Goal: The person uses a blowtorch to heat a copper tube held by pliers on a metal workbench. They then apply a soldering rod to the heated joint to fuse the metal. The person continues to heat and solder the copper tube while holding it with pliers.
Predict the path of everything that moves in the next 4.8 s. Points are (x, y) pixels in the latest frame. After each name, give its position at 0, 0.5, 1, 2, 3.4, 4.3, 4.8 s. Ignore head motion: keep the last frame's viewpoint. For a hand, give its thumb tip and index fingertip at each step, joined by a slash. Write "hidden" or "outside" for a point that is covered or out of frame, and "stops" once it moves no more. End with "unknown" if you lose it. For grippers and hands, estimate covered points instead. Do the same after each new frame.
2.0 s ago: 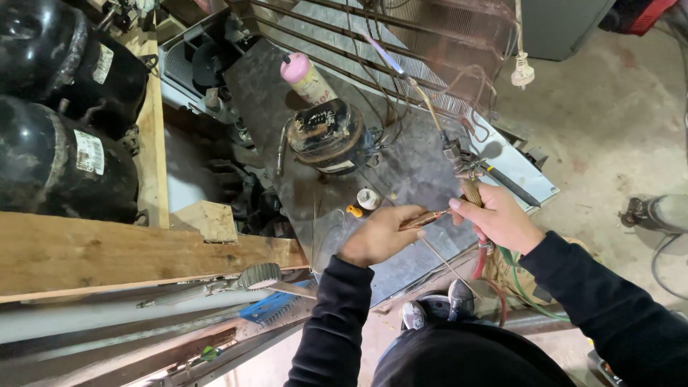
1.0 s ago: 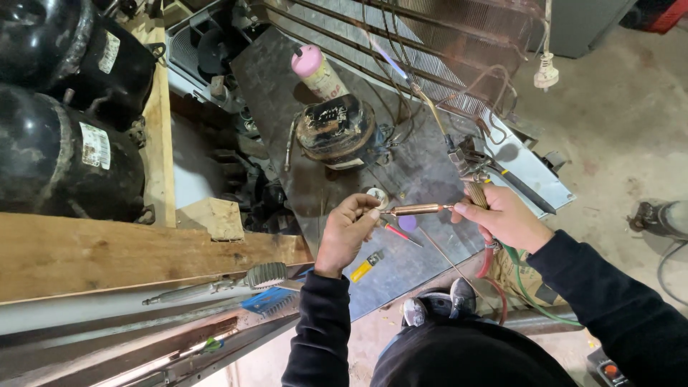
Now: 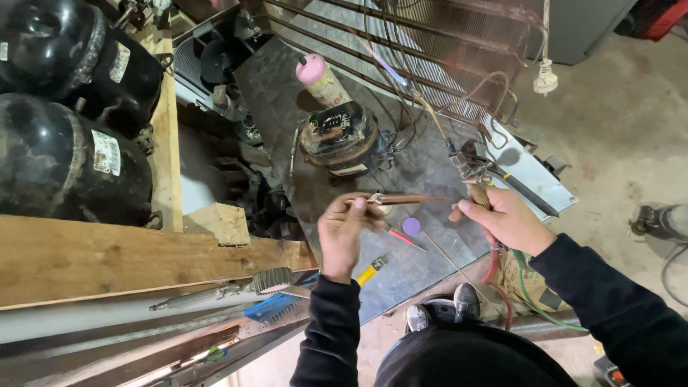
brass gas blowtorch: (469, 168) (536, 236) (518, 255) (510, 249) (462, 214) stops
copper tube (filter drier): (400, 199) (368, 180) (392, 186) (397, 188) (359, 172) stops
left hand: (359, 201)/(368, 197) (336, 170)/(342, 172) (372, 170)/(373, 172) (380, 171)/(382, 174) (343, 156)/(345, 160) (341, 152)/(344, 156) (345, 150)/(347, 154)
right hand: (463, 205)/(460, 215) (554, 268)/(558, 269) (530, 281)/(544, 277) (520, 273)/(518, 257) (475, 232)/(499, 237) (472, 227)/(489, 235) (474, 229)/(498, 235)

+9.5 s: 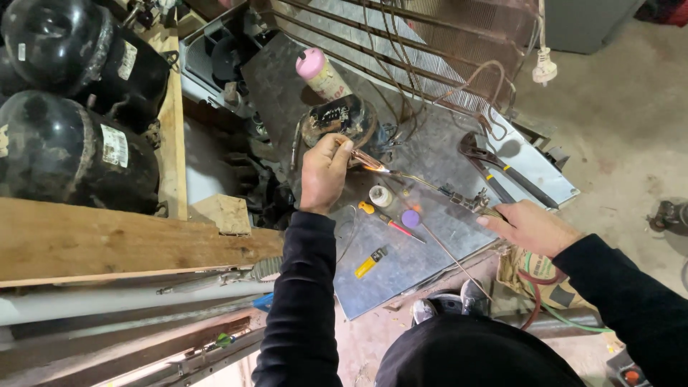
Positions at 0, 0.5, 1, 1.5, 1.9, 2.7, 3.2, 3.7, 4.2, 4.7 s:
brass gas blowtorch: (467, 202) (468, 201) (467, 200) (467, 201) (467, 201) (467, 200) (467, 200) (466, 201) (492, 205) (522, 219)
copper tube (filter drier): (368, 160) (368, 159) (369, 159) (369, 160) (369, 159) (368, 159) (369, 159) (369, 158) (375, 156) (393, 157)
left hand: (349, 143)/(350, 147) (350, 142)/(353, 147) (350, 142)/(353, 148) (352, 142)/(354, 146) (352, 142)/(353, 147) (351, 142)/(354, 147) (351, 141)/(352, 147) (351, 141)/(352, 147) (358, 137)/(361, 144) (374, 144)/(376, 148)
right hand: (482, 222)/(506, 227) (482, 220)/(505, 226) (482, 220)/(502, 225) (482, 221)/(503, 226) (482, 221)/(503, 226) (481, 220)/(504, 226) (481, 220)/(502, 226) (481, 221)/(503, 226) (495, 221)/(516, 231) (526, 238)/(545, 244)

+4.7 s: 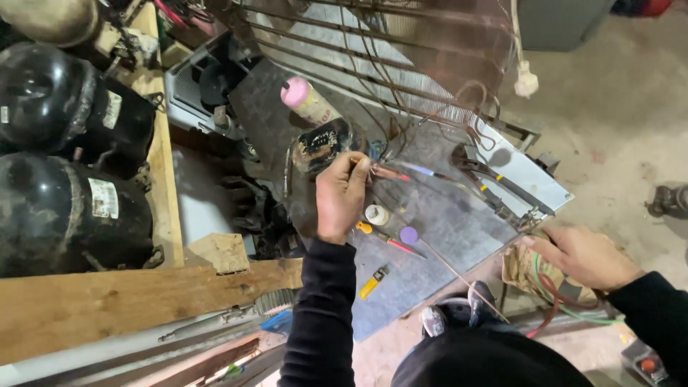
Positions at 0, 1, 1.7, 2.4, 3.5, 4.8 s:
brass gas blowtorch: (520, 223) (505, 231) (562, 231) (577, 262) (591, 266) (661, 285)
copper tube (filter drier): (386, 172) (425, 180) (494, 215) (477, 197) (481, 220) (554, 211)
left hand: (366, 161)/(369, 164) (351, 163)/(357, 166) (419, 216)/(428, 221) (388, 202)/(396, 204) (435, 209)/(435, 210) (496, 190)/(465, 185)
right hand: (525, 242)/(545, 245) (510, 251)/(533, 258) (559, 255)/(567, 262) (569, 288)/(581, 297) (578, 292)/(604, 313) (643, 310)/(645, 334)

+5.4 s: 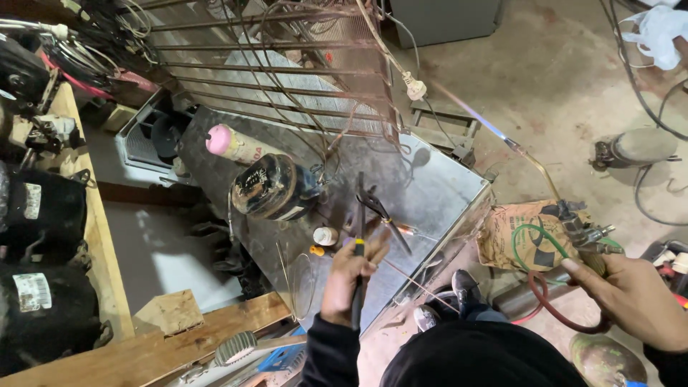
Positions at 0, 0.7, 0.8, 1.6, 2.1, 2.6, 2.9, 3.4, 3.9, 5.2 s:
brass gas blowtorch: (577, 230) (571, 239) (572, 239) (561, 246) (553, 249) (479, 258) (445, 255) (428, 246) (424, 242) (423, 241)
copper tube (filter drier): (401, 227) (401, 227) (401, 227) (401, 227) (401, 227) (329, 230) (325, 230) (327, 231) (320, 228) (321, 224)
black and yellow pliers: (368, 220) (346, 294) (359, 289) (416, 277) (407, 277) (305, 263) (309, 259) (311, 258) stops
left hand: (368, 261)/(375, 243) (362, 364)/(376, 349) (357, 349)/(376, 338) (416, 284)/(420, 293) (412, 289)/(413, 289) (301, 284)/(324, 251) (303, 280)/(325, 246) (307, 275)/(314, 256) stops
right hand: (565, 264)/(578, 284) (560, 273)/(580, 291) (559, 273)/(581, 292) (553, 280)/(573, 299) (545, 281)/(571, 299) (486, 286)/(531, 292) (453, 281)/(478, 276) (436, 271)/(441, 263) stops

